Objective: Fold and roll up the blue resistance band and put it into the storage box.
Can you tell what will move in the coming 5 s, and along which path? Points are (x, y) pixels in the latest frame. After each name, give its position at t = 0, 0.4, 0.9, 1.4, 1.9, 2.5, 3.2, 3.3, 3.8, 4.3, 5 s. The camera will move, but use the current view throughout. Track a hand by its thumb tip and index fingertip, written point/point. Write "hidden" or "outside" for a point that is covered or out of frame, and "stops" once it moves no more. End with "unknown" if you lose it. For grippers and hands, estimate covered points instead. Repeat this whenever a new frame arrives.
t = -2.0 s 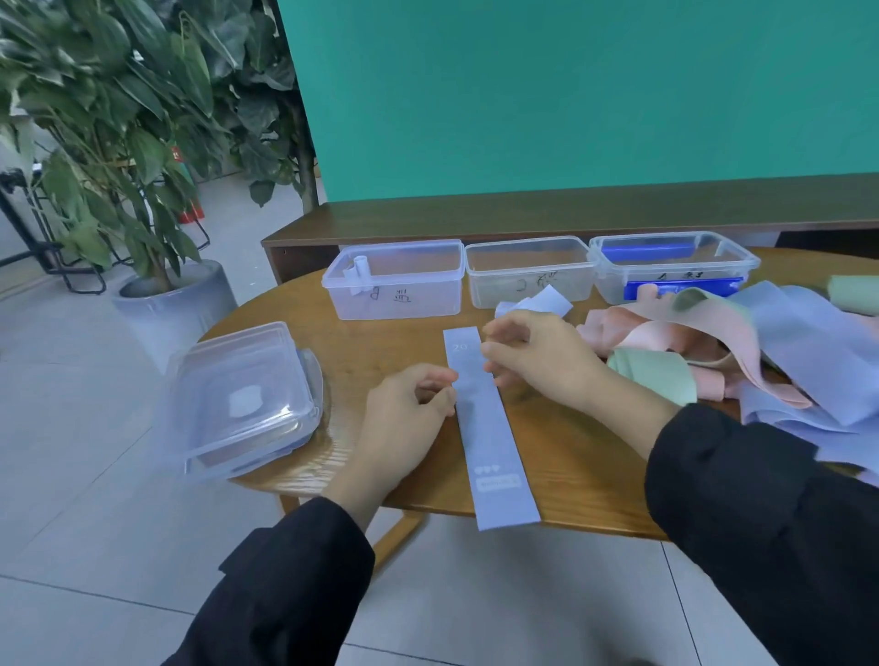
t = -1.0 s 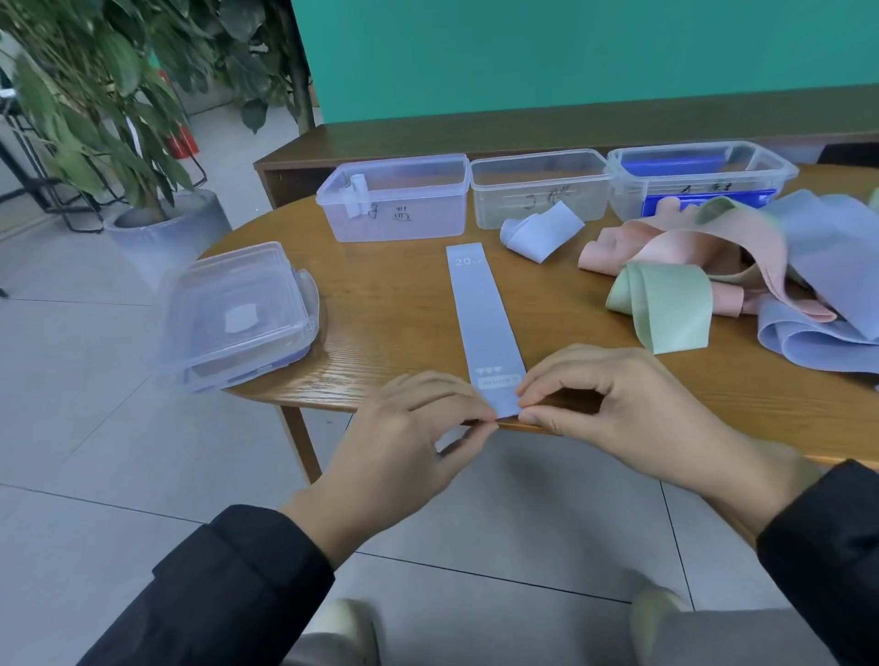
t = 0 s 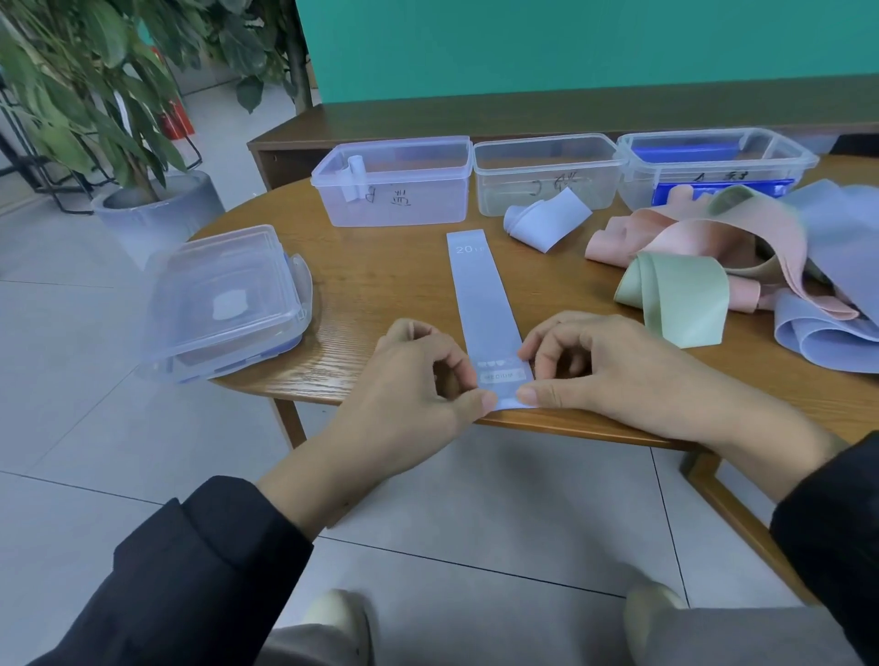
blue resistance band: (485, 316) (484, 314) (486, 314) (485, 312) (485, 312) (485, 310) (485, 304) (485, 304) (482, 301) (483, 296) (480, 291)
left hand: (490, 394)/(478, 387) (486, 403)/(506, 404) (496, 405)/(496, 402) (489, 392)/(484, 398) (488, 385)/(497, 384) (489, 385)/(490, 390) (487, 378)/(486, 373) (489, 379)/(488, 371) (485, 370)/(474, 338) (492, 377)/(496, 353) (493, 366)/(488, 342)
right hand: (519, 397)/(545, 392) (523, 400)/(514, 403) (524, 410)/(521, 404) (520, 396)/(533, 396) (518, 391)/(518, 387) (518, 395)/(519, 394) (515, 361)/(528, 358) (517, 360)/(523, 358) (524, 370)/(504, 361) (518, 359)/(496, 348) (522, 358)/(501, 343)

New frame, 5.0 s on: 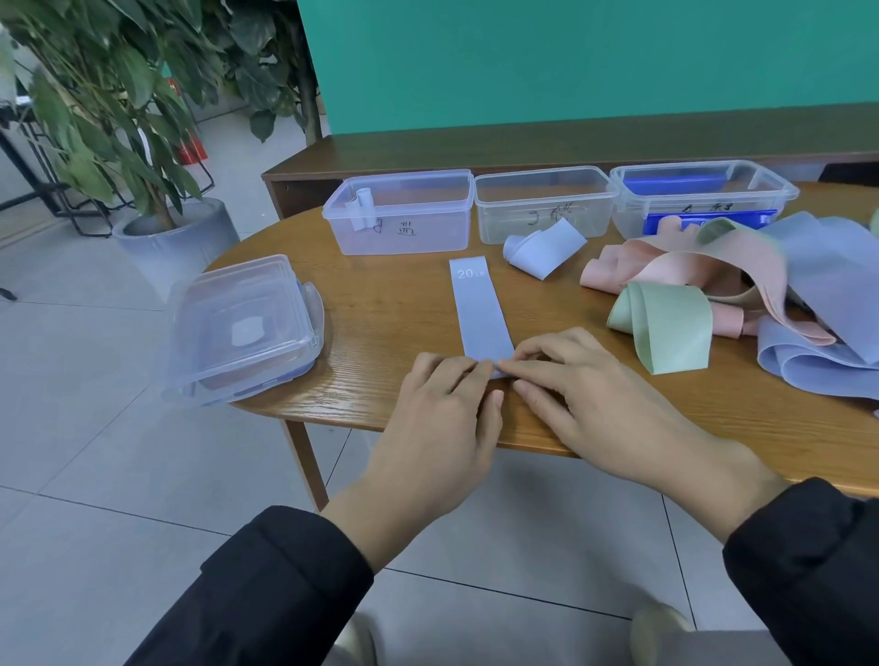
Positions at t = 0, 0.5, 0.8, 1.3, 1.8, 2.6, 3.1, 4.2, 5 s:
blue resistance band: (481, 319) (481, 314) (479, 311) (476, 304) (476, 299) (478, 314) (489, 340) (486, 329) (492, 334)
left hand: (493, 389)/(488, 366) (480, 372)/(487, 357) (478, 366)/(488, 354) (479, 347)/(484, 336) (481, 339)/(498, 330) (479, 345)/(481, 340) (491, 379)/(488, 371) (476, 344)/(482, 349) (474, 355)/(483, 348)
right hand: (520, 382)/(500, 367) (503, 375)/(487, 345) (511, 366)/(495, 348) (496, 353)/(482, 330) (505, 339)/(486, 325) (508, 347)/(492, 329) (519, 375)/(516, 372) (509, 361)/(501, 346) (514, 350)/(506, 341)

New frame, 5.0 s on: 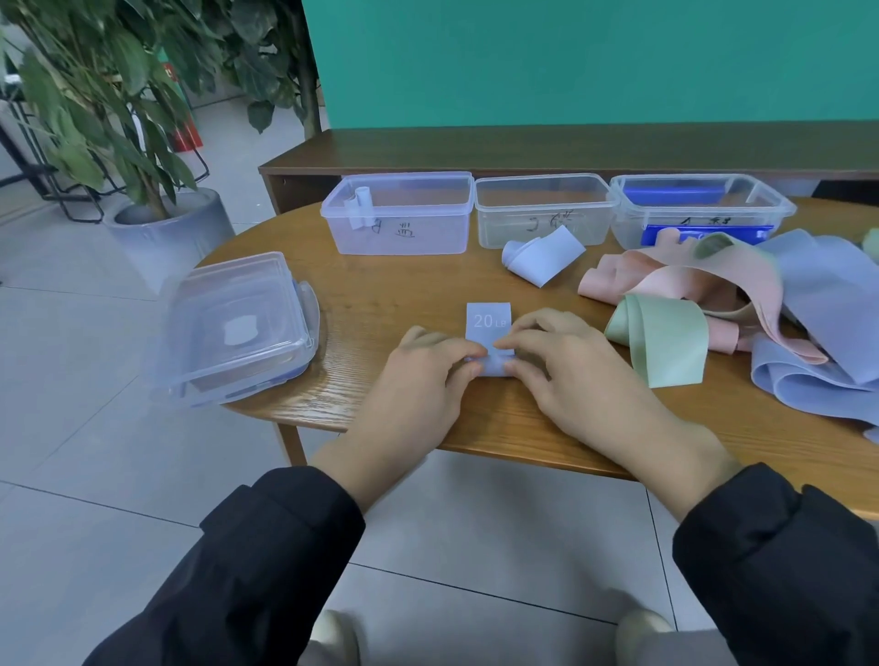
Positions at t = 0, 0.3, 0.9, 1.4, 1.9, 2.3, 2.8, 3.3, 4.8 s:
blue resistance band: (489, 342) (489, 337) (488, 331) (489, 324) (495, 349) (494, 356) (487, 343) (481, 329) (372, 179)
left hand: (470, 363)/(480, 355) (477, 351)/(483, 328) (477, 352)/(482, 325) (480, 339)/(486, 314) (482, 360)/(486, 342) (483, 365)/(478, 350) (480, 352)/(481, 335) (472, 341)/(473, 309) (348, 197)/(334, 180)
right hand: (511, 359)/(503, 350) (505, 356)/(502, 353) (508, 343)/(499, 328) (508, 338)/(498, 321) (511, 356)/(498, 336) (513, 357)/(511, 351) (505, 327)/(495, 333) (496, 337)/(481, 310) (391, 167)/(394, 168)

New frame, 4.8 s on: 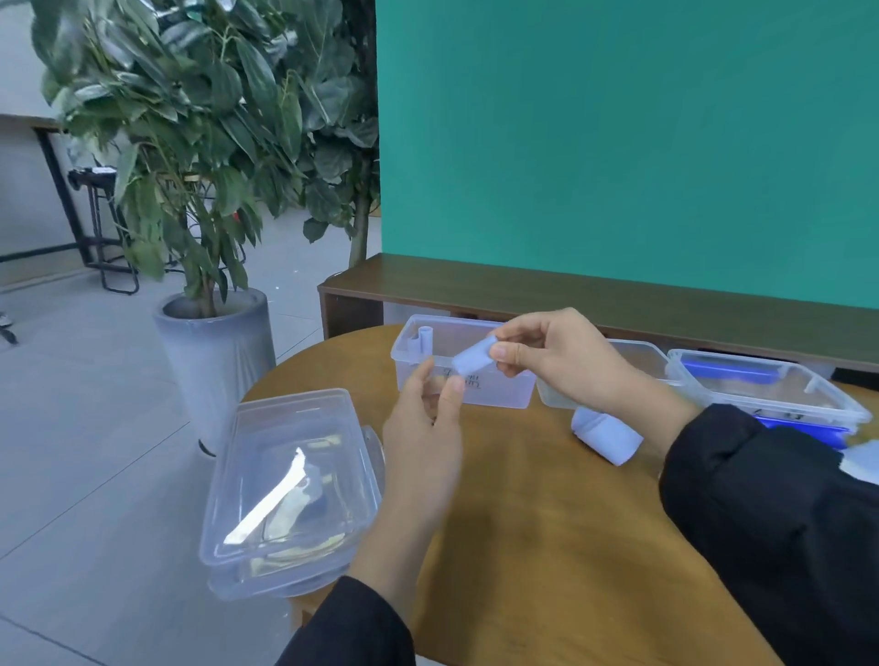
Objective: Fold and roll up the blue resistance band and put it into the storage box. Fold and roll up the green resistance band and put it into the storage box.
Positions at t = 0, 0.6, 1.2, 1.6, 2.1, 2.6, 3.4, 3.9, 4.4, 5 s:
blue resistance band: (475, 357) (455, 338) (442, 345) stops
green resistance band: (778, 568) (778, 568) (778, 568) (778, 568) (778, 568) (778, 568) (778, 568) (795, 571) (788, 566) outside
left hand: (454, 375)/(434, 350) (429, 378)/(416, 352) (438, 375)/(427, 354) (440, 378)/(431, 359) (440, 377)/(431, 359) (478, 388)/(477, 369) (686, 540)/(682, 508) (820, 580)/(760, 519) (767, 508)/(750, 478) (841, 516)/(827, 478)
right hand: (494, 348)/(495, 347) (459, 334)/(466, 327) (444, 340)/(447, 332) (439, 338)/(444, 332) (441, 342)/(444, 331) (494, 331)/(495, 325) (762, 535)/(772, 508) (790, 532)/(805, 509) (848, 571)/(825, 524) outside

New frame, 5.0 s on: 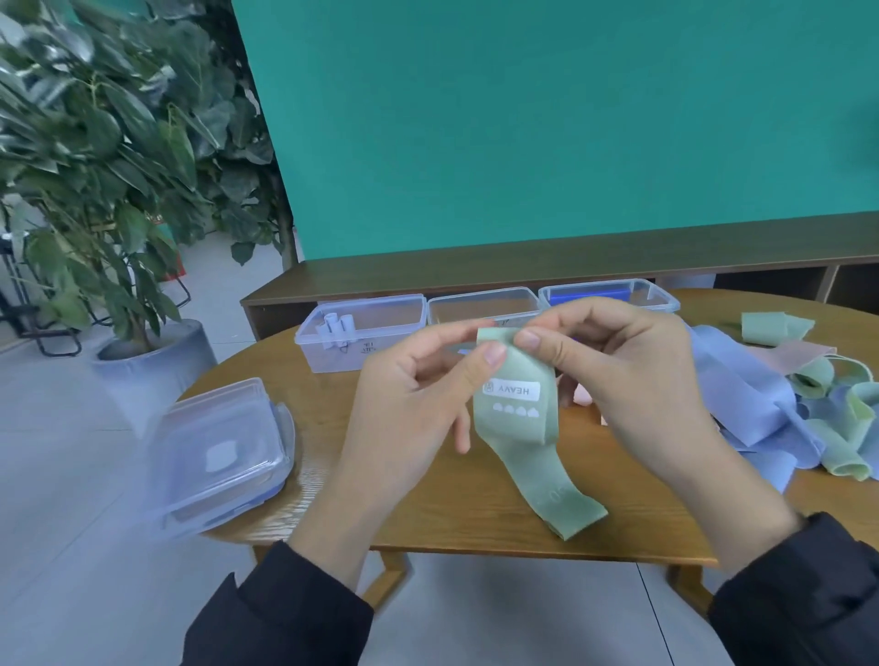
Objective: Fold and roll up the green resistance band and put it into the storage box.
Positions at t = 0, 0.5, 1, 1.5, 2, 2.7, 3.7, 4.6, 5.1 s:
green resistance band: (525, 439) (482, 464) (472, 507) (470, 480) (458, 460) (469, 481) (448, 473) (451, 386) (456, 390)
left hand: (489, 345)/(494, 327) (438, 321)/(444, 322) (445, 369)/(447, 370) (439, 379)/(443, 386) (419, 377)/(422, 376) (434, 418)/(430, 399) (446, 398)/(443, 362) (369, 361)/(406, 352) (370, 346)/(410, 340)
right hand: (529, 338)/(530, 339) (488, 357)/(490, 397) (469, 393)/(463, 420) (461, 394)/(465, 401) (460, 392)/(463, 389) (458, 425)/(456, 407) (461, 390)/(466, 362) (477, 343)/(474, 304) (486, 330)/(462, 318)

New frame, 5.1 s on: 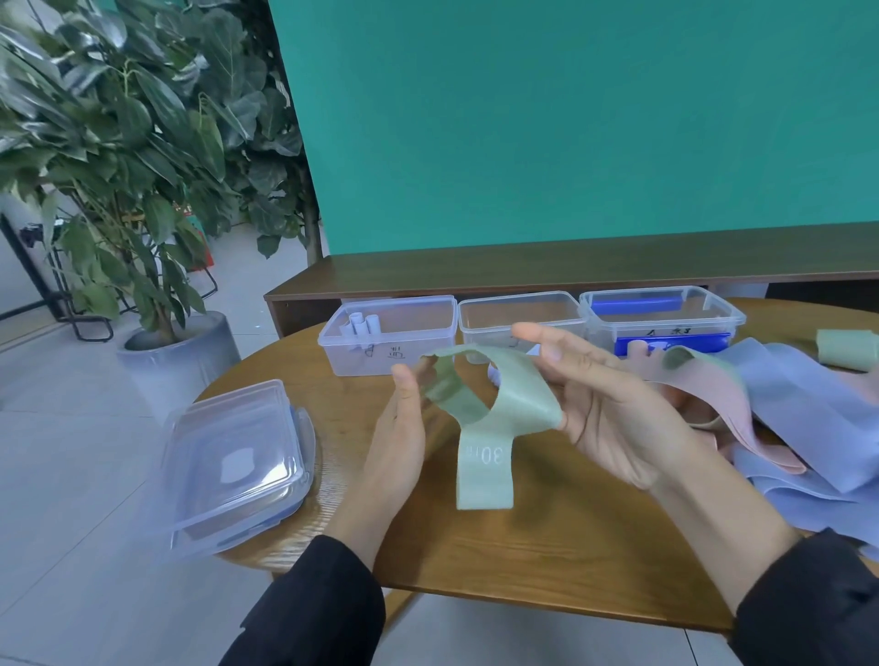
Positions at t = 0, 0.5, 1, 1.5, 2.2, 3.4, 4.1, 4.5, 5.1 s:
green resistance band: (499, 412) (500, 408) (477, 425) (473, 420) (496, 452) (471, 419) (466, 487) (462, 496) (455, 513)
left hand: (404, 359)/(445, 350) (422, 357)/(455, 351) (405, 357)/(444, 357) (460, 350)/(472, 323) (488, 333)/(476, 316) (505, 512)/(514, 495) (485, 553)/(516, 593) (484, 556)/(519, 610) (443, 624)/(442, 640)
right hand: (542, 349)/(509, 330) (529, 371)/(505, 318) (521, 385)/(483, 358) (486, 409)/(487, 392) (509, 321)/(515, 295) (488, 276)/(490, 274) (461, 382)/(464, 372) (452, 420)/(449, 408) (478, 633)/(476, 581)

